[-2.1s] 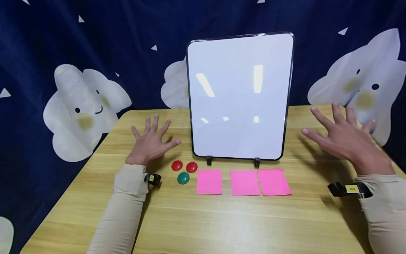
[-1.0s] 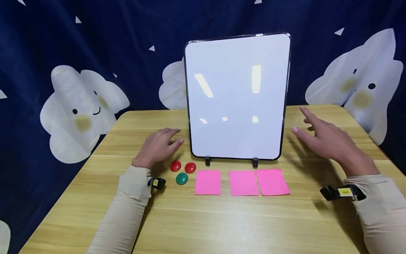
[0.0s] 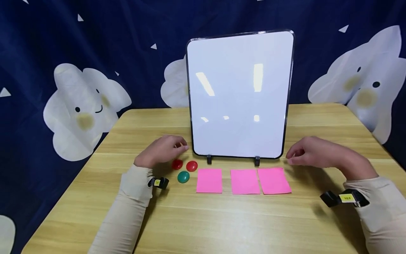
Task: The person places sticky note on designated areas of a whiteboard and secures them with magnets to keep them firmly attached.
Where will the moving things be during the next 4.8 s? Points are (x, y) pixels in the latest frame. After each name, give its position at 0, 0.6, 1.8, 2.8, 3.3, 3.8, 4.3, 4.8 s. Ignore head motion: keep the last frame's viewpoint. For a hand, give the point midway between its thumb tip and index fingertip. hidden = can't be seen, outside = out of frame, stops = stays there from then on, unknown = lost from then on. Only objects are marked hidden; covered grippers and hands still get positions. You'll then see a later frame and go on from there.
pink sticky note: (274, 181) (274, 181) (273, 176) (272, 165) (272, 160) (273, 153) (272, 149) (270, 143)
left hand: (186, 148) (185, 150) (191, 167) (190, 168) (190, 166) (190, 163) stops
right hand: (286, 163) (278, 173) (282, 170) (280, 157) (280, 153) (281, 146) (281, 142) (280, 135)

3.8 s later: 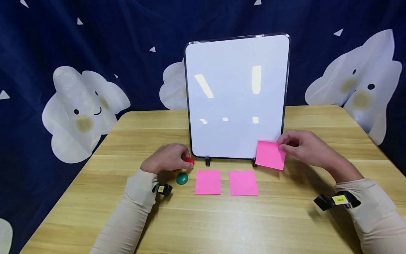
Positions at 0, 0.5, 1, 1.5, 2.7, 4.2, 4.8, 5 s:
pink sticky note: (270, 155) (269, 150) (267, 144) (266, 132) (268, 117) stops
round red magnet: (189, 162) (188, 160) (188, 160) (188, 157) (184, 150) (180, 134) (189, 126) (197, 124)
left hand: (188, 164) (188, 163) (188, 163) (186, 161) (182, 153) (179, 136) (188, 128) (196, 125)
right hand: (279, 147) (278, 143) (277, 136) (277, 125) (281, 106) stops

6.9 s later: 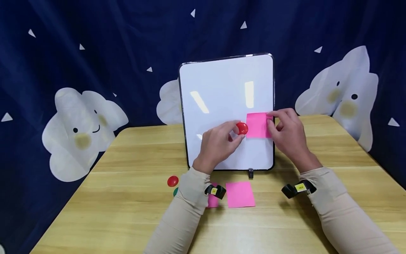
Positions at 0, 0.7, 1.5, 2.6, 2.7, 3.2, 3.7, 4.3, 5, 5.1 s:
round red magnet: (242, 128) (249, 127) (261, 116) (260, 114) stops
left hand: (241, 131) (250, 129) (260, 117) (261, 116) (260, 116) (261, 116) (259, 120) (246, 138) (237, 151) (234, 152)
right hand: (269, 118) (269, 118) (269, 119) (271, 119) (271, 119) (272, 118) (271, 119) (271, 120) (260, 128) (259, 131)

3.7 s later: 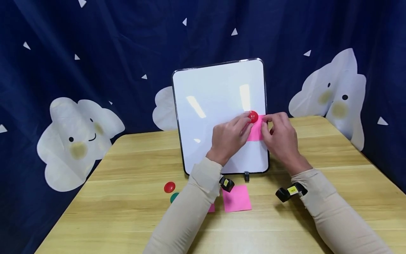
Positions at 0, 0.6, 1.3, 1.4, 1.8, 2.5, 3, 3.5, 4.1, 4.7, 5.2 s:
left hand: (251, 123) (239, 141) (231, 154) (229, 155) (223, 163) (217, 170) (216, 172) (214, 176) (199, 175) (186, 170) (176, 167)
right hand: (264, 122) (263, 122) (253, 131) (252, 134) (249, 145) (237, 161) (235, 180) (237, 190) (239, 192) stops

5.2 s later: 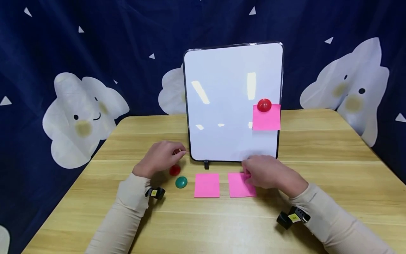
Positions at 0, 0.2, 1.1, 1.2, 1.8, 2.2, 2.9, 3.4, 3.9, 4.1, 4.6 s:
pink sticky note: (242, 185) (242, 185) (242, 184) (242, 184) (242, 180) (237, 174) (234, 163) (238, 162) (241, 164) (240, 159) (240, 153)
left hand: (184, 154) (180, 154) (176, 160) (176, 161) (176, 164) stops
right hand: (248, 180) (248, 181) (247, 179) (248, 180) (251, 174) (247, 171) (242, 170) (243, 162) (241, 156) (242, 152) (246, 148)

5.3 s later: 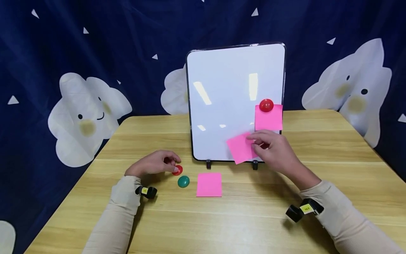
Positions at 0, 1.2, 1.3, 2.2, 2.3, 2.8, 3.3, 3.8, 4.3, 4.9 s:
pink sticky note: (243, 147) (241, 134) (240, 131) (242, 118) stops
right hand: (250, 142) (250, 129) (250, 126) (251, 117) stops

